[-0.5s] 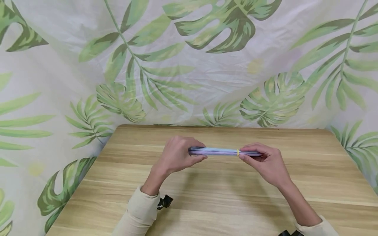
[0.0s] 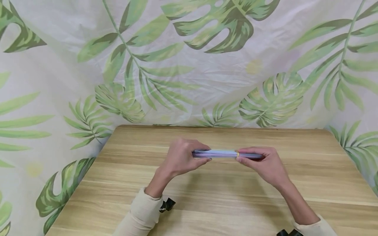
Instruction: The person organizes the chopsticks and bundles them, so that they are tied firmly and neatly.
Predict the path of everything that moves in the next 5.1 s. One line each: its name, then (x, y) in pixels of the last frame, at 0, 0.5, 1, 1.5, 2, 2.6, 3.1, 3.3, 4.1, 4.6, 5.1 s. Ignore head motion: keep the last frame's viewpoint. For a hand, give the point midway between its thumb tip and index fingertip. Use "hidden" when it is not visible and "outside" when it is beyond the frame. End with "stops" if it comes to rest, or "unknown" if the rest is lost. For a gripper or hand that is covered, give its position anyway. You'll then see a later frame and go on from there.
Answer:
bundle of pastel blue and purple chopsticks: (224, 154) (224, 152) (223, 156) (224, 157) (223, 155) (225, 161) (223, 159) (224, 159) (224, 160) (224, 161) (225, 163)
yellow rubber band: (238, 155) (237, 153) (237, 157) (239, 157) (237, 156) (237, 158) (237, 160) (236, 160) (234, 160) (234, 162) (233, 165)
left hand: (203, 154) (202, 154) (204, 156) (208, 157) (206, 156) (212, 161) (210, 159) (210, 159) (212, 160) (212, 160) (213, 163)
right hand: (230, 155) (232, 155) (229, 158) (229, 159) (230, 158) (223, 161) (231, 162) (229, 161) (227, 162) (226, 163) (224, 164)

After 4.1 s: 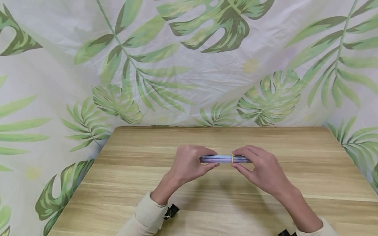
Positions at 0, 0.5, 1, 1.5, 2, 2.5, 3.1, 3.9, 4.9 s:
yellow rubber band: (232, 159) (232, 162) (231, 164) (229, 162) (228, 164) (228, 165) (223, 157) (218, 155) (219, 160)
left hand: (210, 160) (210, 160) (212, 162) (208, 162) (208, 163) (210, 164) (204, 157) (199, 155) (194, 160)
right hand: (225, 161) (224, 162) (222, 164) (223, 164) (221, 164) (220, 164) (232, 158) (238, 157) (238, 162)

